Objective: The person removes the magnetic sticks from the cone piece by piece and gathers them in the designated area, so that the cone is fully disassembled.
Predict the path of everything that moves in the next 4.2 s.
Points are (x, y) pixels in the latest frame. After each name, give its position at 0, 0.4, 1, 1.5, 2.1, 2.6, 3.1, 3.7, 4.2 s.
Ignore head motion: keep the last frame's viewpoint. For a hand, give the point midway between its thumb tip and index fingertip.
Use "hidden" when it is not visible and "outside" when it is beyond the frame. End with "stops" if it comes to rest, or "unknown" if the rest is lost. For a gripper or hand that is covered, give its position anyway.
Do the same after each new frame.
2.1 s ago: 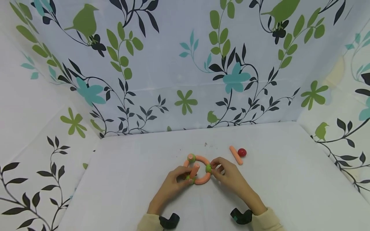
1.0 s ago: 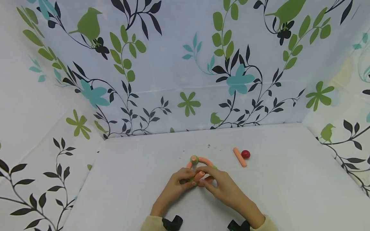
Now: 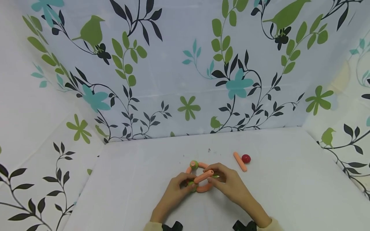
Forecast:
straight peach magnetic stick: (204, 176) (212, 172) (230, 156) (238, 144) (240, 143) (240, 146) stops
green magnetic ball: (193, 186) (192, 188) (192, 187) (192, 187) (192, 187) (192, 187) (193, 190) (194, 192) (196, 195)
left hand: (194, 181) (195, 181) (197, 177) (191, 170) (193, 162) (192, 164) (193, 167) stops
right hand: (203, 175) (214, 169) (232, 155) (241, 143) (244, 143) (241, 146) (241, 146) (243, 144) (240, 141)

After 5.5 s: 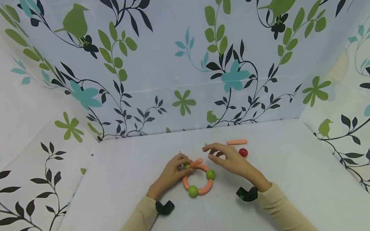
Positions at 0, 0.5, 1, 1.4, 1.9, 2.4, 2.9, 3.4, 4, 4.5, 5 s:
straight peach magnetic stick: (196, 163) (196, 163) (196, 164) (195, 167) (200, 164) (204, 163) (205, 162) (206, 162) (219, 147) (239, 138) (254, 136)
right hand: (202, 155) (198, 161) (196, 164) (194, 169) (196, 162) (201, 159) (202, 158) (202, 158) (216, 142) (231, 130) (247, 130)

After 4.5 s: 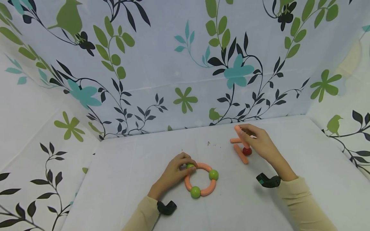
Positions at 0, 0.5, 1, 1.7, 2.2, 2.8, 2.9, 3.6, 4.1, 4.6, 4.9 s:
straight peach magnetic stick: (242, 137) (258, 135) (263, 142) (261, 142) stops
right hand: (234, 129) (251, 128) (257, 135) (254, 137) (255, 137) (251, 134) (248, 134) (229, 141) (217, 151) (207, 162) (204, 165)

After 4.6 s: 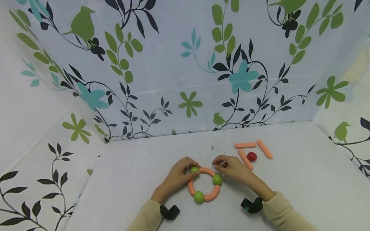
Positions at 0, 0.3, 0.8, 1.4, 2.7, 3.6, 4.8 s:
right hand: (211, 166) (208, 169) (206, 170) (205, 170) (205, 171) (206, 167) (212, 175)

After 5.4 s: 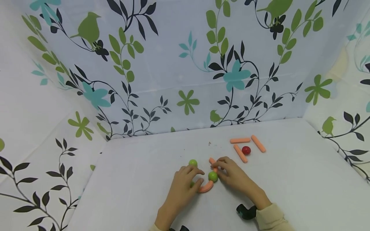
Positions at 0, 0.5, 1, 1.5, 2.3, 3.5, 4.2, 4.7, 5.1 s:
curved peach magnetic stick: (214, 164) (216, 164) (219, 164) (220, 163) (223, 162) stops
curved peach magnetic stick: (208, 187) (206, 186) (202, 181) stops
curved peach magnetic stick: (187, 174) (186, 172) (185, 166) stops
left hand: (201, 177) (206, 186) (201, 182) stops
right hand: (210, 170) (211, 171) (211, 170) (211, 170) (215, 166) (221, 163) stops

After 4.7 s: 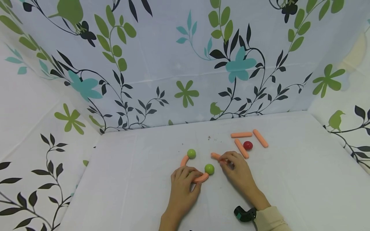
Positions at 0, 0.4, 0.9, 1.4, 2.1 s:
curved peach magnetic stick: (220, 158) (221, 157) (230, 152) (235, 151) (238, 151)
right hand: (217, 162) (218, 160) (225, 155) (229, 154) (233, 154)

